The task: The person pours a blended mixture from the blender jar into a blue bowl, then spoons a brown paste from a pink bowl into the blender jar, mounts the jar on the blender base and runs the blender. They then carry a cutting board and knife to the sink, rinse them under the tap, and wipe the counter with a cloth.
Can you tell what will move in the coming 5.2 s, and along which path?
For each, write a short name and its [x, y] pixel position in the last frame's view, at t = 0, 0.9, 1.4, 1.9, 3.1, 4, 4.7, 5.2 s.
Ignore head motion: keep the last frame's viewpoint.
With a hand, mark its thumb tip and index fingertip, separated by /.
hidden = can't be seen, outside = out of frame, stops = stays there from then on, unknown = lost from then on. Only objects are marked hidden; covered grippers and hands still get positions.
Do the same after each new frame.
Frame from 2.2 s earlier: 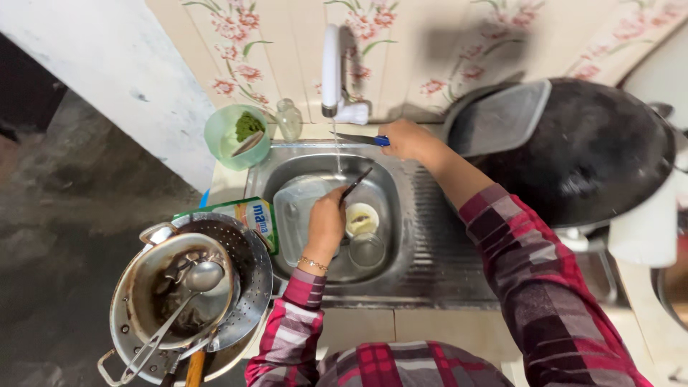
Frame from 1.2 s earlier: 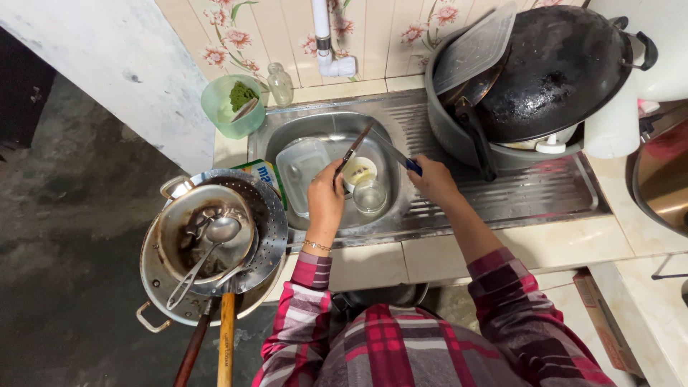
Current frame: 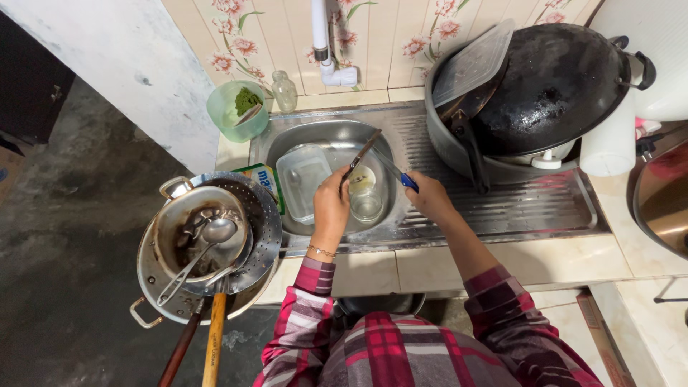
blue-handled knife: [399, 174] [390, 190] [389, 197] [399, 194] [406, 182] [458, 233] outside outside
small wooden cutting board: [361, 155] [357, 158] [363, 157] [363, 159] [323, 148] [397, 195] outside outside
left hand: [347, 181]/[347, 167] [344, 184]/[344, 169] [347, 183]/[347, 169] [348, 184]/[347, 170] [316, 188]/[310, 174] [362, 214]/[368, 208] [650, 312]/[665, 315] outside
right hand: [407, 188]/[406, 176] [399, 203]/[396, 193] [400, 208]/[395, 199] [409, 206]/[405, 197] [404, 196]/[406, 184] [454, 240]/[458, 228] outside outside

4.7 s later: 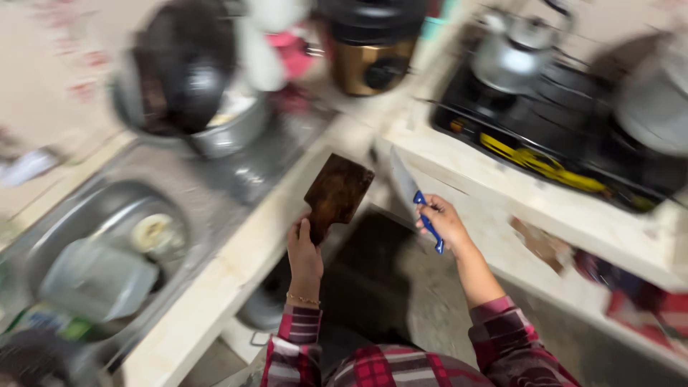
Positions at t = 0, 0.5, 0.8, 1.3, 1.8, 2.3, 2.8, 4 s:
blue-handled knife: [417, 199] [646, 285] outside outside outside outside outside outside
small wooden cutting board: [338, 191] [571, 192] outside outside outside outside outside outside
left hand: [303, 218]/[310, 210] [527, 186]/[537, 187] [651, 202]/[662, 205] outside outside outside outside outside
right hand: [421, 206]/[417, 202] [670, 290]/[667, 283] outside outside outside outside outside outside

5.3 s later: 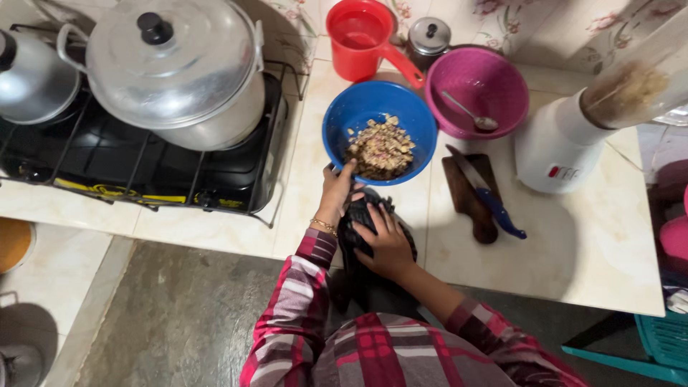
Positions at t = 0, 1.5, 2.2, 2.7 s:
dark striped cloth: [369, 226] [323, 102] [296, 86] [347, 183]
blue bowl of chopped food: [380, 132] [274, 195] [258, 185] [224, 202]
left hand: [354, 163]/[340, 165] [263, 249]/[251, 238] [251, 239]/[235, 229] [230, 261]/[216, 250]
right hand: [360, 254]/[356, 225] [304, 100]/[306, 68] [284, 92]/[280, 66] [352, 184]/[335, 166]

